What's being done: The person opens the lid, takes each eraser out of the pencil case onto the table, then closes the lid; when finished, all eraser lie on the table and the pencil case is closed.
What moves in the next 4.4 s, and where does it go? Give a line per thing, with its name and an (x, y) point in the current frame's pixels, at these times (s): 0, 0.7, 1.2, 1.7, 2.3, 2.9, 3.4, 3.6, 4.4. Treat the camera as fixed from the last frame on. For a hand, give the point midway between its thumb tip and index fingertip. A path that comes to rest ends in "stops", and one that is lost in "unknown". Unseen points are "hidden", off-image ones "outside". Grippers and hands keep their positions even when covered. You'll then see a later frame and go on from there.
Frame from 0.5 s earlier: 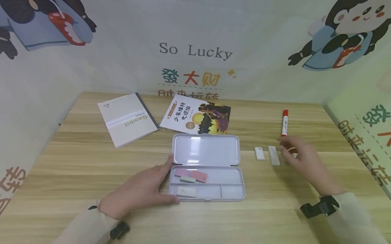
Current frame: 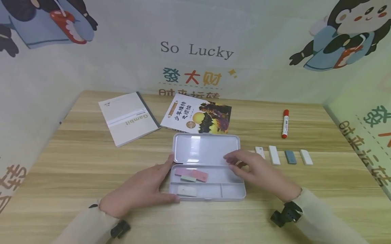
pink eraser: (200, 176) (200, 176) (198, 176) (198, 175) (199, 176) (199, 176) (199, 176) (200, 175) (229, 166)
right hand: (221, 161) (198, 172) (193, 172) (190, 170) (190, 171) (192, 170) (192, 171) (193, 171) (224, 163)

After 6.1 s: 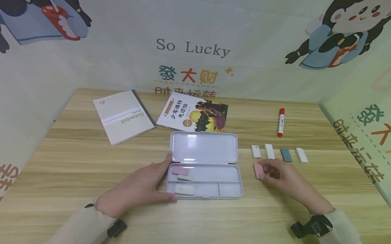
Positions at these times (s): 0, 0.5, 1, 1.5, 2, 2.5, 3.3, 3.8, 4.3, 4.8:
right hand: (251, 168) (251, 165) (245, 162) (215, 172) (192, 186) (185, 185) (180, 186) (175, 186) (176, 182) (183, 177)

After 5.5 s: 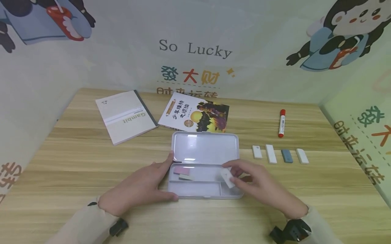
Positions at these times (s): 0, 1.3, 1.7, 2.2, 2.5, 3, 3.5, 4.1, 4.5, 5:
white eraser: (227, 178) (278, 176) stops
right hand: (220, 170) (269, 168) (269, 169) (266, 168) (267, 169) (264, 160) (215, 164) (186, 172) (178, 173) (178, 175)

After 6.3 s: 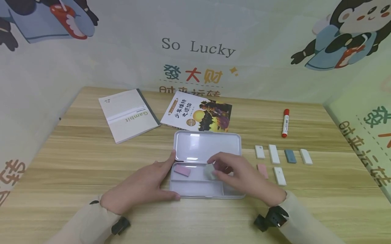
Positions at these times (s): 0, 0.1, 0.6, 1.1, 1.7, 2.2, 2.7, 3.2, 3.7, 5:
pale green eraser: (210, 171) (216, 171) (250, 171) (280, 172) (297, 179) stops
right hand: (205, 165) (210, 165) (240, 164) (270, 165) (285, 172) (285, 172) (285, 172) (280, 161) (229, 163) (178, 168)

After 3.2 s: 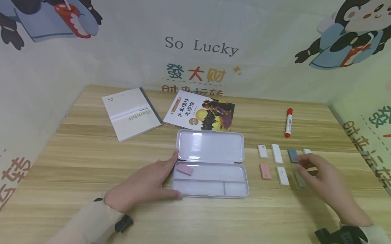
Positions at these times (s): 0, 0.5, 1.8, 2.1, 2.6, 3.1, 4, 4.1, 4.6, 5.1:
light purple eraser: (185, 169) (185, 169) (182, 170) (183, 170) (182, 171) (182, 171) (210, 170) (219, 169) (265, 166) (305, 174)
right hand: (283, 161) (232, 163) (180, 167) (181, 166) (178, 165) (175, 165) (204, 164) (212, 164) (255, 161) (293, 168)

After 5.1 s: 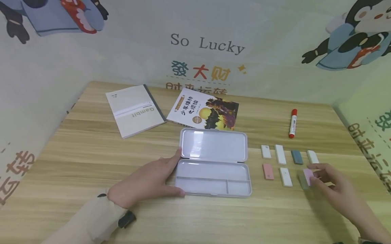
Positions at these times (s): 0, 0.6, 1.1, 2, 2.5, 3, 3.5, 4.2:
light purple eraser: (309, 176) (321, 183) stops
white pencil case with hinged lid: (214, 161) (214, 161) (214, 161) (214, 161) (213, 161) (215, 162) (214, 173) (214, 177)
right hand: (297, 169) (309, 176) (301, 161) (236, 133) (236, 132) (236, 134) (231, 157) (224, 175)

